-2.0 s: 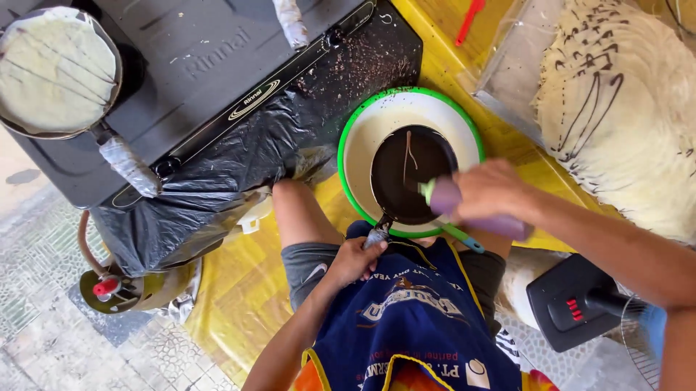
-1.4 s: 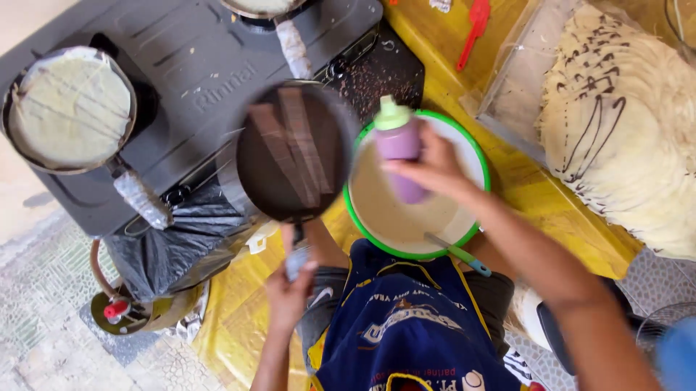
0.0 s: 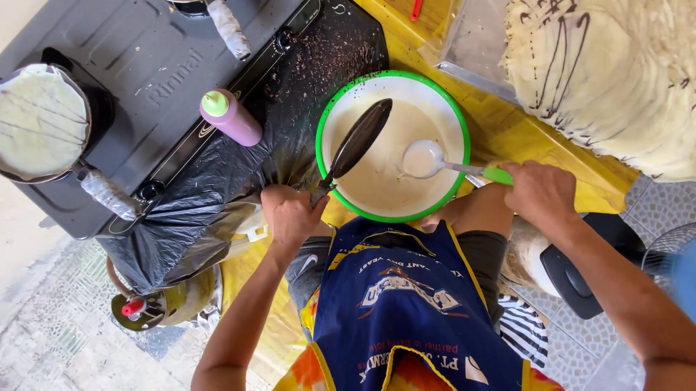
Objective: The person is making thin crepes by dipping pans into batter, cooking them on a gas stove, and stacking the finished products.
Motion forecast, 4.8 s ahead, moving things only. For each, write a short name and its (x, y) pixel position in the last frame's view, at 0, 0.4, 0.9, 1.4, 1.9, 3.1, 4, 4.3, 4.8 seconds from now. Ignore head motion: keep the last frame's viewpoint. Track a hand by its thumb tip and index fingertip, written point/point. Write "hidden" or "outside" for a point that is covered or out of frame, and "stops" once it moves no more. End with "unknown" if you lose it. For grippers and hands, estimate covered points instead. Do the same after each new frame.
small black frying pan with wrapped handle: (361, 139) (364, 130) (355, 133) (390, 117) (400, 151) (388, 148) (405, 138) (381, 146) (187, 82)
small black frying pan with wrapped handle: (37, 123) (37, 123) (37, 123) (37, 123) (37, 123) (37, 123) (37, 123) (41, 121) (81, 8)
ladle with green handle: (457, 167) (420, 150) (419, 113) (420, 137) (444, 132) (431, 200) (440, 211) stops
left hand: (327, 199)/(306, 210) (337, 186)/(333, 205) (333, 201)/(342, 218) (357, 173)/(362, 197) (366, 205)/(357, 222) (333, 204)/(314, 195) (290, 214)/(280, 210) (287, 181)/(294, 178) (168, 177)/(189, 189)
right hand: (516, 188)/(510, 173) (484, 185)/(473, 163) (493, 162)/(479, 138) (484, 180)/(470, 157) (483, 184)/(485, 159) (448, 215)/(446, 207) (259, 212)/(246, 192) (95, 181)/(118, 190) (213, 103)/(194, 110)

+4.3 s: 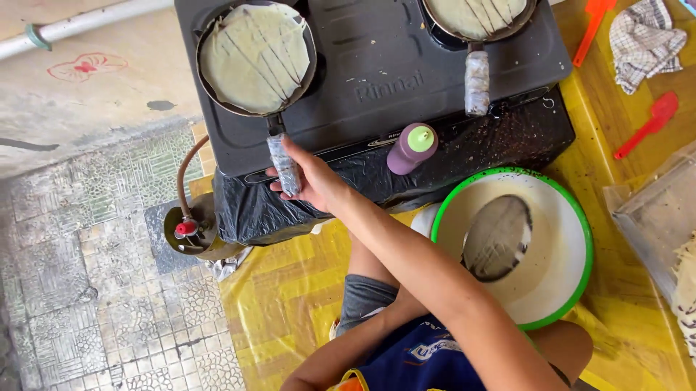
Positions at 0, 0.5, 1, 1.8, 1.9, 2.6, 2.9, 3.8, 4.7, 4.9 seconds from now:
small black frying pan with wrapped handle: (497, 239) (368, 84) (249, 42) (248, 51) stops
small black frying pan with wrapped handle: (257, 59) (448, 47) (648, 266) outside outside (286, 192) (335, 199) (509, 267) (423, 199) (471, 230)
purple squeeze bottle with green cap: (412, 149) (412, 149) (412, 149) (412, 149) (412, 149) (412, 149) (434, 162) (592, 366) (391, 148) (391, 148)
ladle with green handle: (522, 335) (522, 335) (522, 335) (522, 335) (522, 335) (522, 335) (522, 335) (522, 335) (510, 319) (508, 316)
left hand: (425, 237)/(433, 239) (349, 184)/(354, 201) (253, 143)/(288, 151) (408, 247)/(430, 270) (443, 273)/(457, 286) (344, 321)/(338, 309) (350, 310)/(343, 311) (450, 328)/(437, 330) (397, 308)/(384, 314) (428, 301)/(409, 310)
right hand: (280, 145)/(277, 152) (539, 218)/(501, 204) outside/(601, 347) outside outside (397, 194)/(438, 162) (418, 161)/(455, 144) (545, 351)/(573, 319) (461, 271)/(473, 249) (528, 334)/(524, 334)

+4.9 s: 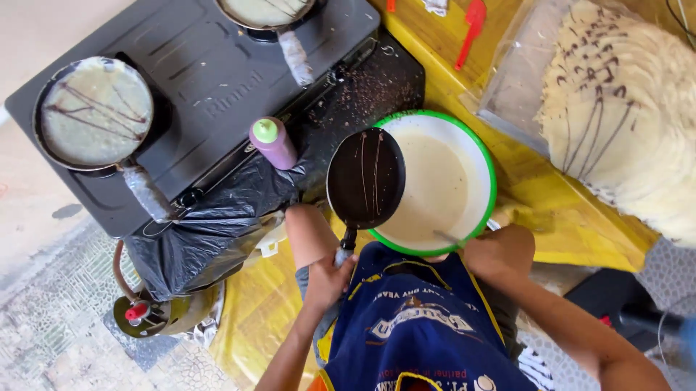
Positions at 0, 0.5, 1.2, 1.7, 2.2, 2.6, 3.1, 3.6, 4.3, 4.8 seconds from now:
small black frying pan with wrapped handle: (365, 178) (402, 159) (396, 143) (397, 131) (441, 171) (458, 180) (461, 178) (447, 173) (439, 180) (415, 160)
ladle with green handle: (450, 238) (496, 202) (480, 152) (476, 150) (480, 165) (497, 169) (518, 167) (474, 228) (461, 243) (469, 246)
left hand: (356, 255)/(346, 272) (363, 224)/(341, 231) (365, 196)/(360, 216) (384, 219)/(385, 230) (400, 204)/(391, 225) (407, 232)/(393, 242) (403, 237)/(392, 247) (372, 226)/(360, 228) (376, 226)/(370, 233) (374, 225)/(362, 227)
right hand: (473, 244)/(472, 246) (539, 226)/(540, 220) (536, 204)/(530, 182) (547, 205)/(534, 186) (529, 221)/(527, 195) (535, 227)/(541, 203) (557, 228)/(566, 207) (493, 244)/(487, 239) (468, 255)/(468, 240) (336, 108)/(339, 92)

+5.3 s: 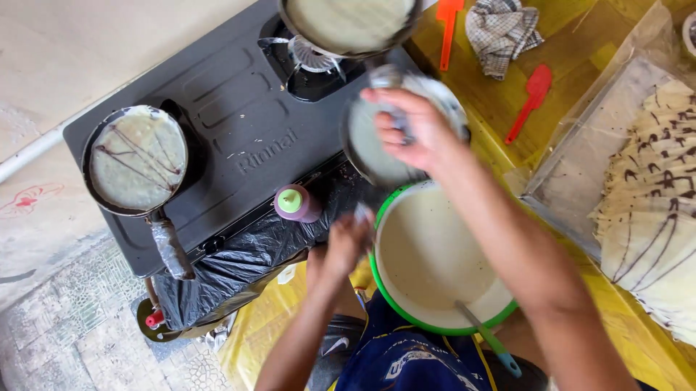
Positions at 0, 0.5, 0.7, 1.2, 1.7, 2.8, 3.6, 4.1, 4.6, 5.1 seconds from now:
small black frying pan with wrapped handle: (402, 130) (319, 43) (318, 47) (318, 63) stops
small black frying pan with wrapped handle: (350, 20) (592, 147) outside outside outside (318, 258) (409, 267) (165, 243) (382, 191) (608, 388)
purple squeeze bottle with green cap: (297, 203) (297, 203) (297, 203) (297, 203) (297, 203) (398, 308) (505, 322) (328, 193) stops
red plastic spatula: (530, 102) (530, 102) (530, 102) (530, 102) (530, 102) (530, 102) (530, 102) (530, 102) (524, 98) outside
left hand: (370, 217)/(372, 225) (320, 113)/(328, 124) (312, 115)/(326, 130) (386, 179)/(338, 162) (469, 293)/(448, 252) (316, 349)/(308, 364) (371, 345)/(355, 362) (251, 353)/(264, 365) (359, 302)/(351, 317) outside
right hand: (380, 98)/(370, 97) (617, 265)/(591, 253) (695, 240)/(692, 244) outside (676, 178)/(695, 165) (366, 315)/(391, 268) (473, 315)/(498, 284) (320, 215)/(341, 173) (521, 126)/(526, 112) outside

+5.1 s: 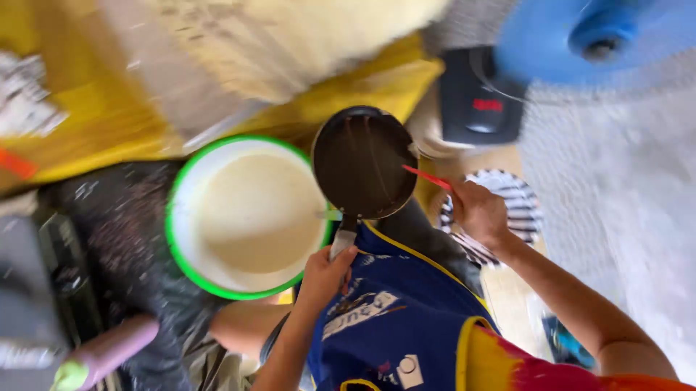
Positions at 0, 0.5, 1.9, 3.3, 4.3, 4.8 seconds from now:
small black frying pan with wrapped handle: (364, 162) (486, 199) (156, 343) (181, 279) (233, 256) (236, 238)
ladle with green handle: (326, 215) (326, 215) (326, 215) (209, 252) (233, 241) (255, 191)
red plastic spatula: (431, 179) (523, 196) (101, 100) stops
left hand: (356, 250)/(345, 275) (435, 254)/(419, 270) (264, 375)/(277, 390) (236, 317)/(254, 325) (260, 291)/(274, 304) (285, 302)/(292, 311)
right hand: (449, 188)/(447, 177) (523, 217)/(523, 206) (232, 182)/(225, 163) (306, 208)/(273, 208) (323, 216)/(296, 202) (344, 188)/(322, 168)

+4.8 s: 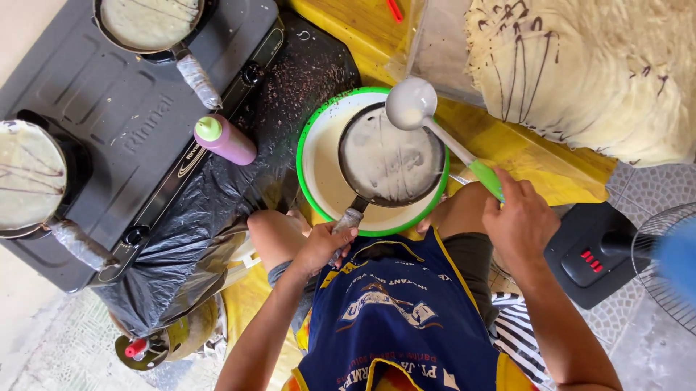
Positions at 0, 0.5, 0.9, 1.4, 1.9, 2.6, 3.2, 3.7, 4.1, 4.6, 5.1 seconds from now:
small black frying pan with wrapped handle: (20, 177) (20, 177) (20, 177) (20, 177) (20, 177) (12, 175) (145, 30) outside outside outside (143, 219)
small black frying pan with wrapped handle: (391, 154) (390, 157) (363, 160) (358, 163) (365, 154) (346, 160) (17, 169) (31, 188) stops
ladle with green handle: (446, 139) (444, 139) (421, 202) (414, 215) hidden hidden (423, 220) (423, 220) (423, 220) (423, 220) hidden
left hand: (359, 229)/(351, 240) (350, 230)/(344, 241) (316, 228)/(297, 231) (312, 229)/(304, 236) (325, 227)/(325, 230) (316, 226)/(317, 230) (90, 227)/(109, 233) (50, 284)/(113, 257) unknown
right hand: (493, 199)/(496, 171) (492, 192)/(493, 170) (442, 211)/(439, 205) (430, 230)/(423, 218) (331, 227)/(327, 211) (52, 235)/(73, 242) (272, 134)/(240, 129) (480, 102)/(462, 89) (566, 2)/outside (476, 28)/(485, 34) (250, 173)/(267, 143)

